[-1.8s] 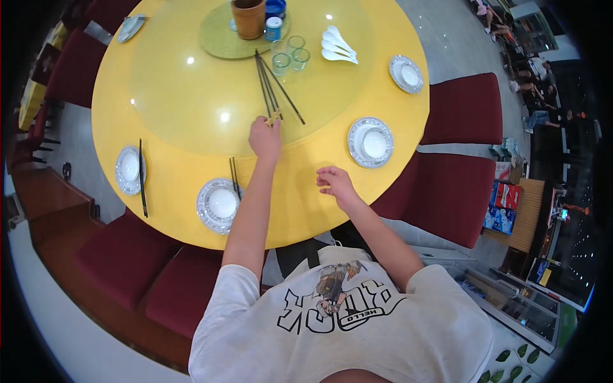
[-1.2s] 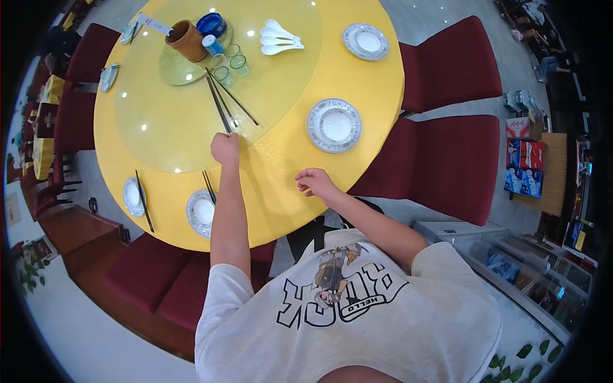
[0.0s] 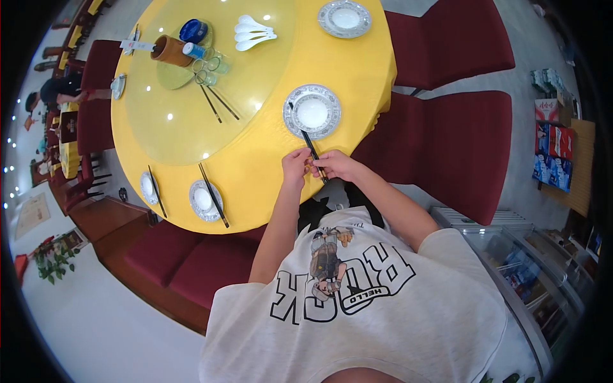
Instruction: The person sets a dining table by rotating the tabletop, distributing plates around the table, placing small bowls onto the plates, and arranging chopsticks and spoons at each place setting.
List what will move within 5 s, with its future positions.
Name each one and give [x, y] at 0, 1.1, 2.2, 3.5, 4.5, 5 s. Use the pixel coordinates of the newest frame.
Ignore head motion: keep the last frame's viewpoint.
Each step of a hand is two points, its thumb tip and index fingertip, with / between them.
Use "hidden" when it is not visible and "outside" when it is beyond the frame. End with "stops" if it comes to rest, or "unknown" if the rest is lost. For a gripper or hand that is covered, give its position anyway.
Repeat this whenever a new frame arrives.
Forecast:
pair of black chopsticks: [314, 156] [292, 131] [302, 123] [295, 123] stops
pair of black chopsticks: [217, 101] [217, 101] [217, 101] [218, 102] [231, 154] [305, 75]
left hand: [309, 150]/[310, 150] [288, 145]/[292, 149] [306, 145]/[307, 142] [222, 124]/[222, 121] [219, 146]/[224, 144] [304, 69]/[308, 73]
right hand: [315, 163]/[314, 168] [321, 153]/[319, 153] [320, 151]/[318, 151] [228, 117]/[233, 106] [237, 171]/[239, 174] [334, 111]/[331, 116]

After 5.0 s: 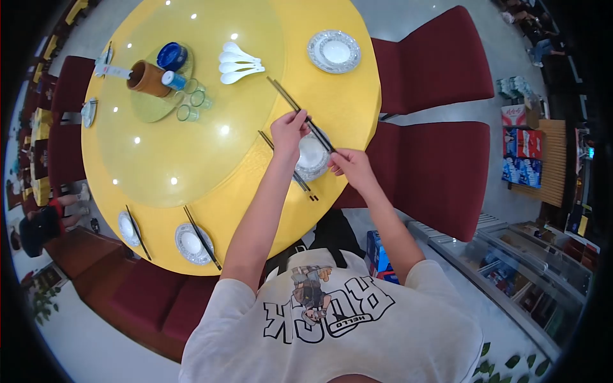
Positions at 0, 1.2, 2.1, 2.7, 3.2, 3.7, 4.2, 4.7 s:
pair of black chopsticks: [302, 116] [323, 65] stops
white ceramic spoon: [240, 75] [240, 75] [240, 75] [267, 89] [351, 37] [347, 41] [351, 43] [351, 43]
left hand: [303, 111]/[307, 115] [319, 82]/[318, 83] [228, 83]/[222, 83] [250, 93]/[252, 96] [335, 27]/[330, 28] [332, 31]/[329, 30] [286, 33]/[284, 33] [224, 66]/[219, 67]
right hand: [333, 155]/[329, 160] [344, 88]/[339, 89] [275, 82]/[276, 76] [291, 85]/[290, 84] [371, 45]/[370, 45] [364, 52]/[364, 52] [372, 44]/[373, 43] [262, 72]/[265, 66]

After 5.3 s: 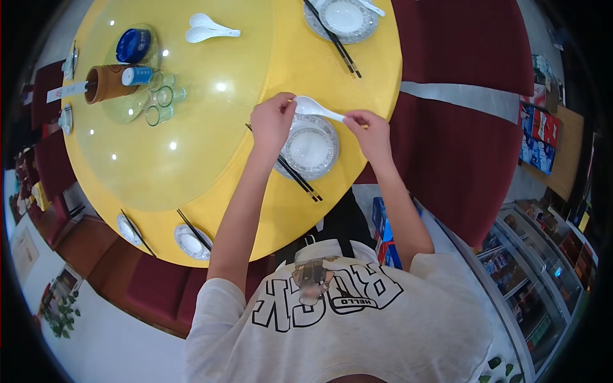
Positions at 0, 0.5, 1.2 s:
white ceramic spoon: [318, 109] [330, 136] [322, 137]
left hand: [291, 102]/[289, 99] [311, 119]/[309, 117] [234, 68]/[217, 57]
right hand: [347, 120]/[349, 117] [345, 153]/[347, 148] [323, 105]/[324, 100]

